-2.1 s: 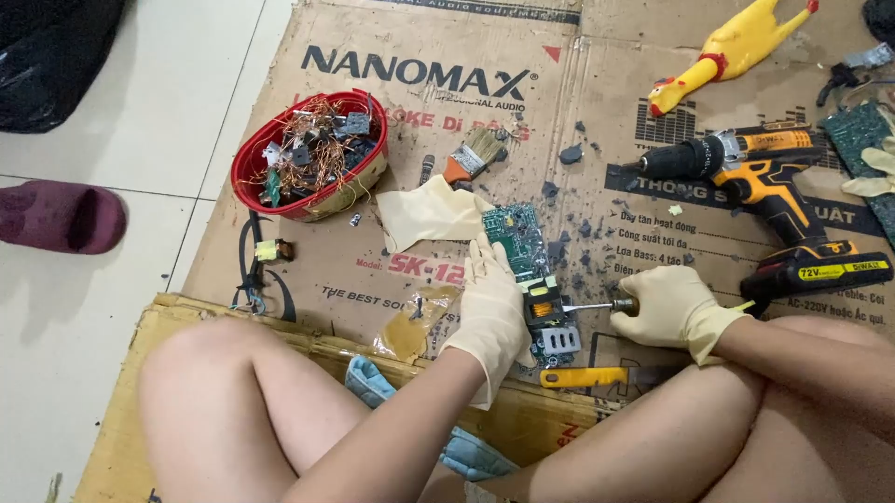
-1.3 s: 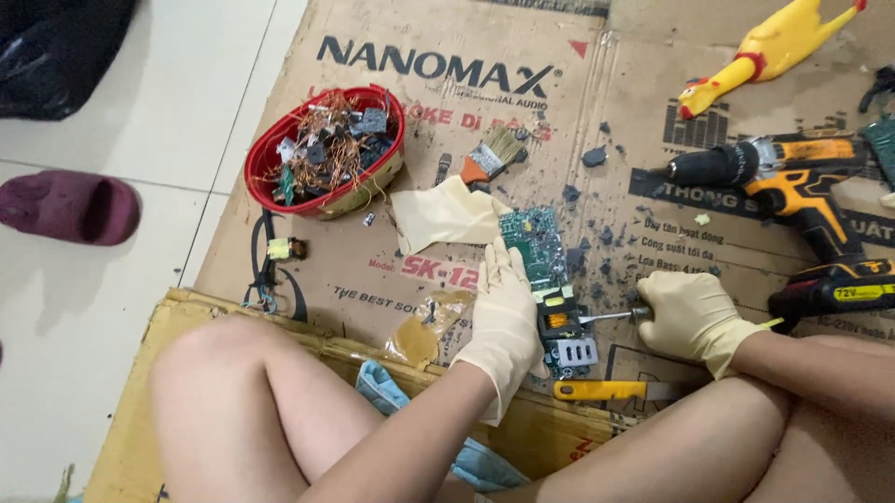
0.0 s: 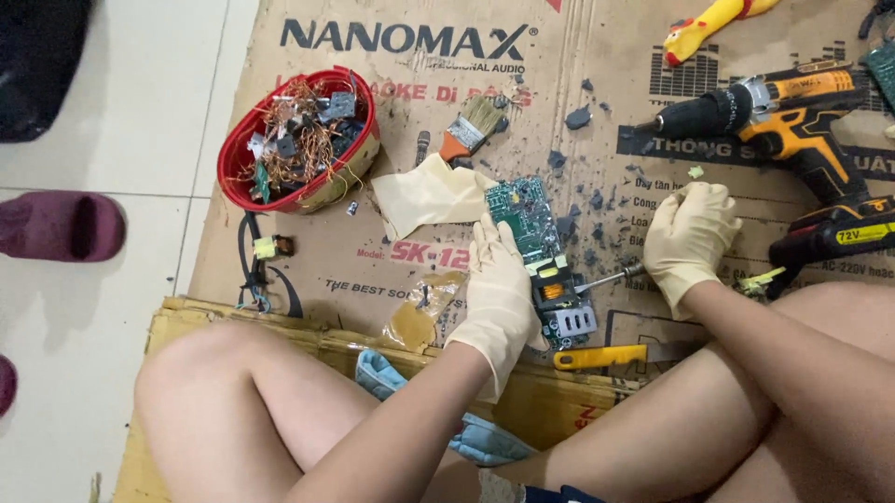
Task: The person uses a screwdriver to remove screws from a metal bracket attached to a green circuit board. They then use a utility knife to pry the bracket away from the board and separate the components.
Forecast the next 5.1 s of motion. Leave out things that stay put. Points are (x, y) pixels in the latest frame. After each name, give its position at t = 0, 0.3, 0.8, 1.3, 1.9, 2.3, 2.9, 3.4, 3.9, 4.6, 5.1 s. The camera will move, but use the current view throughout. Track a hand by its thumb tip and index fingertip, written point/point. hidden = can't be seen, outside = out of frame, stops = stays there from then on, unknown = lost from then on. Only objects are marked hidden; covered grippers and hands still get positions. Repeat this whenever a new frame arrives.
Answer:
wooden-handled screwdriver: (632, 270) (626, 269) (637, 261) (623, 337) (634, 336) (626, 331) (628, 317) (649, 295) (644, 284) (641, 316) (631, 339)
left hand: (534, 341)/(497, 225) (525, 342)/(494, 226) (528, 335)/(496, 226) (545, 344)/(507, 228) (552, 339)/(512, 232) (553, 325)/(509, 229) (554, 349)/(510, 229) (552, 309)/(512, 227) (547, 354)/(503, 233) (539, 360)/(503, 235) (553, 359)/(504, 233)
right hand: (671, 199)/(684, 198) (664, 208)/(664, 203) (646, 196)/(663, 216) (625, 352)/(651, 355) (629, 353)/(660, 370) (624, 347)/(645, 355) (642, 328)/(645, 330) (645, 312)/(645, 290) (647, 297)/(644, 274) (627, 322)/(640, 315) (620, 316)/(623, 348)

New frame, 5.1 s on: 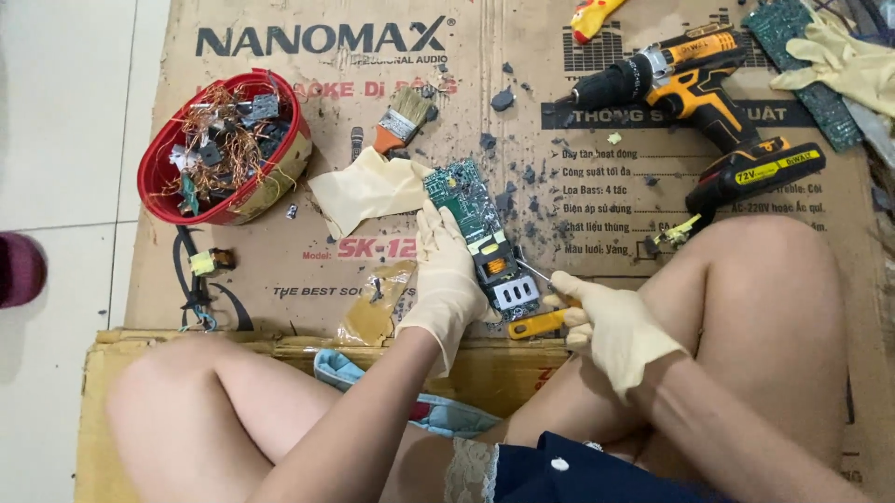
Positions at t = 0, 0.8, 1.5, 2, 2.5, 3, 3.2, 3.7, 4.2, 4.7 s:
wooden-handled screwdriver: (559, 289) (585, 259) (578, 256) (553, 270) (541, 294) (546, 276) (548, 270) (589, 272) (591, 242) (611, 219)
slotted metal bracket: (515, 292) (515, 292) (515, 292) (515, 292) (515, 292) (515, 292) (515, 292) (515, 292) (536, 268) (546, 268)
right hand: (548, 270)/(553, 299) (574, 272)/(579, 256) (564, 265)/(586, 258) (547, 271)/(571, 273) (544, 292)/(565, 297) (548, 278)/(571, 285) (551, 277)/(576, 285) (580, 278)/(590, 274) (591, 256)/(597, 239) (618, 227)/(628, 216)

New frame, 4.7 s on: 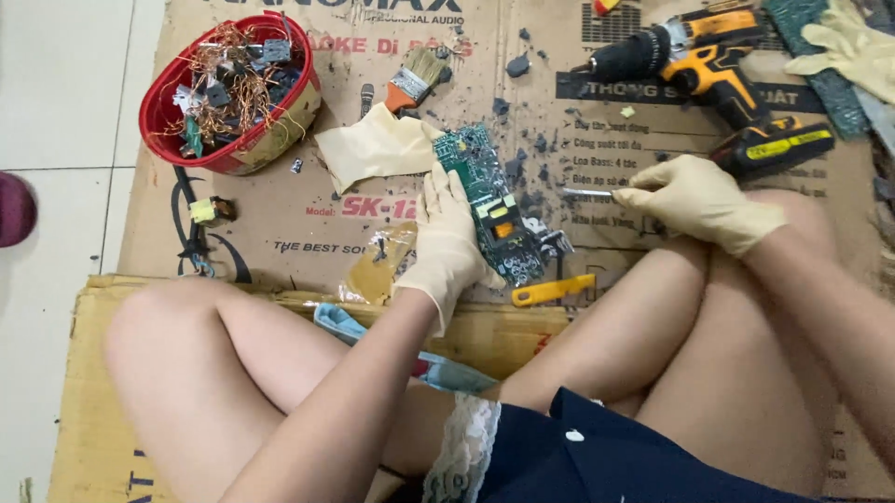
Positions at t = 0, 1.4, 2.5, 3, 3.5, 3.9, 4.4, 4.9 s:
wooden-handled screwdriver: (618, 194) (644, 203) (644, 203) (644, 203) (606, 171) (623, 155) (541, 296) (529, 308)
slotted metal bracket: (552, 242) (533, 274) (534, 236) (503, 233) (475, 230) (454, 228) (429, 258) (444, 258)
left hand: (499, 285)/(446, 170) (556, 307)/(537, 298) (555, 298)/(534, 289) (506, 227)/(475, 221) (491, 226)/(468, 211) (450, 226)/(434, 205) (407, 255)/(401, 228) (433, 253)/(431, 244)
right hand: (624, 200)/(634, 193) (555, 283)/(562, 268) (548, 229)/(545, 226) (493, 302)/(459, 259) (622, 165)/(619, 127) (626, 154)/(633, 147) (544, 275)/(532, 271) (525, 302)/(519, 276)

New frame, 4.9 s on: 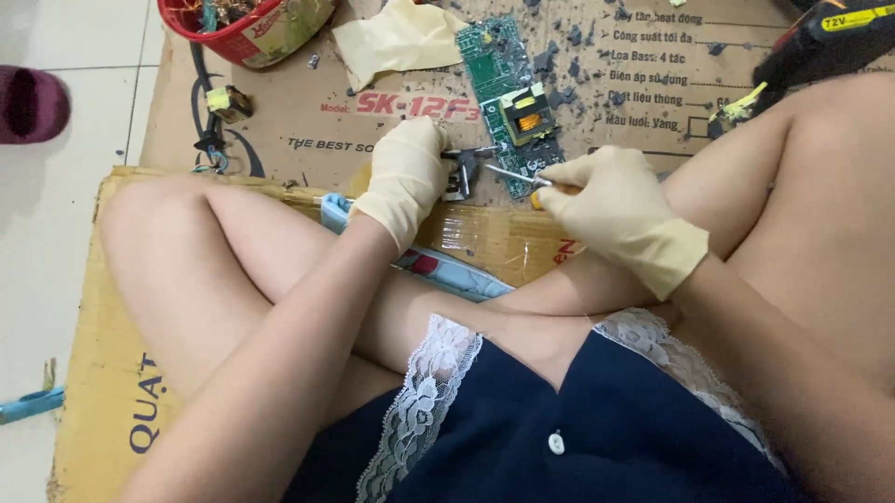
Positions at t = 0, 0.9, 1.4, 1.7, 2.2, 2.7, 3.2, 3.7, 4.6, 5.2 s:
wooden-handled screwdriver: (540, 182) (531, 169) (525, 171) (526, 170) (523, 173) (519, 177) (516, 175) (507, 170) hidden hidden
slotted metal bracket: (460, 170) (479, 158) (478, 160) (477, 159) (477, 161) (478, 159) (474, 159) (473, 159) (483, 156) (483, 164)
left hand: (449, 163)/(447, 155) (477, 166)/(471, 149) (474, 172)/(467, 157) (473, 172)/(467, 156) (458, 143)/(470, 144) (479, 162)/(467, 147) (458, 137)/(473, 140) (453, 128)/(471, 138) (474, 147)/(483, 152) (471, 150)/(480, 155)
right hand: (542, 200)/(537, 175) (545, 191)/(542, 165) (543, 194)/(538, 169) (541, 195)/(537, 168) (530, 193)/(532, 177) (537, 202)/(531, 173) (538, 204)/(529, 175) (526, 190)/(535, 190) (515, 187)/(507, 209) (492, 202)/(500, 224)

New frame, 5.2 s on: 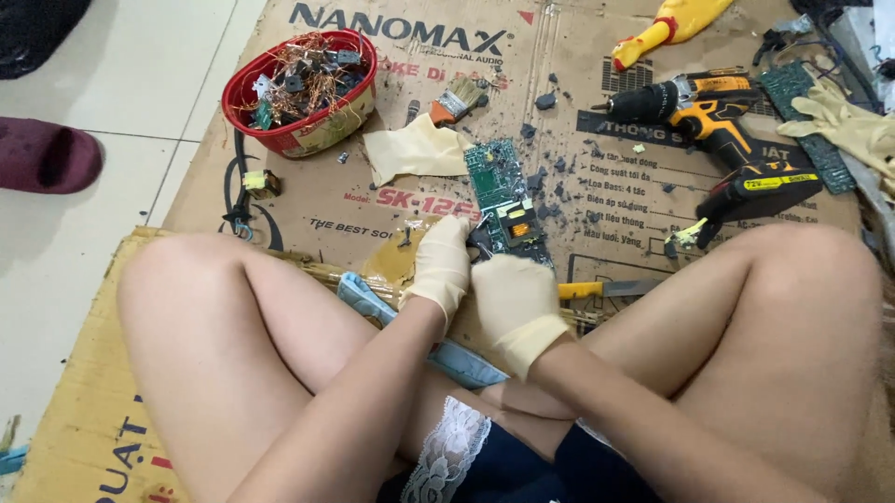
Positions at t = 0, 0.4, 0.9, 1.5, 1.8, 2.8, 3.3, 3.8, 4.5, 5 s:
wooden-handled screwdriver: hidden (483, 255) (527, 265) (528, 275) (524, 273) (540, 238) (538, 266) (530, 261) (494, 274) (486, 277)
slotted metal bracket: (480, 242) (476, 242) (484, 248) (481, 247) (480, 255) (494, 250) (492, 275) (460, 252) (449, 244) (440, 253)
left hand: (472, 230)/(478, 234) (470, 236)/(475, 243) (475, 231)/(481, 240) (471, 219)/(485, 226) (474, 245)/(486, 233) (510, 247)/(490, 236) (501, 281)/(488, 264) (460, 253)/(453, 243) (452, 247)/(448, 234) (436, 255)/(441, 234)
right hand: (486, 275)/(491, 294) (492, 277)/(496, 289) (524, 275)/(520, 263) (517, 294)/(521, 280) (533, 275)/(528, 288) (502, 243)/(517, 245) (520, 263)/(535, 290) (514, 257)/(515, 274) (500, 279)/(493, 295) (488, 285)/(485, 298)

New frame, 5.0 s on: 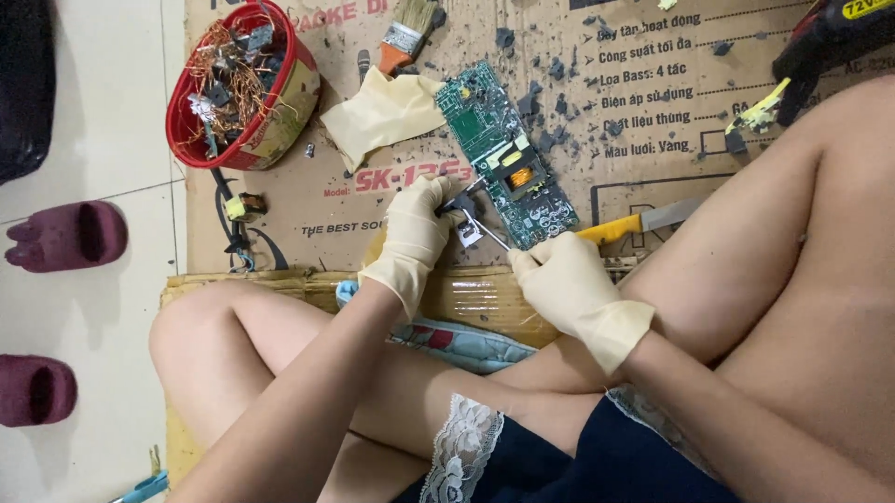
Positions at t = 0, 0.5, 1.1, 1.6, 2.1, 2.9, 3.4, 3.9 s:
wooden-handled screwdriver: (510, 250) (513, 255) (513, 257) (517, 263) (508, 258) (476, 232) (489, 232) (500, 188)
slotted metal bracket: (466, 215) (461, 215) (461, 219) (464, 218) (465, 218) (466, 214) (483, 213) (490, 226)
left hand: (461, 218)/(459, 193) (463, 219)/(455, 190) (463, 223)/(453, 204) (463, 225)/(451, 209) (466, 226)/(456, 204) (467, 220)/(455, 205) (478, 218)/(469, 205) (484, 232)/(476, 226)
right hand: (512, 263)/(517, 273) (498, 260)/(512, 272) (501, 267)/(515, 262) (501, 269)/(519, 261) (498, 269)/(522, 275) (481, 259)/(494, 272) (493, 247)/(521, 234) (512, 222)/(531, 239)

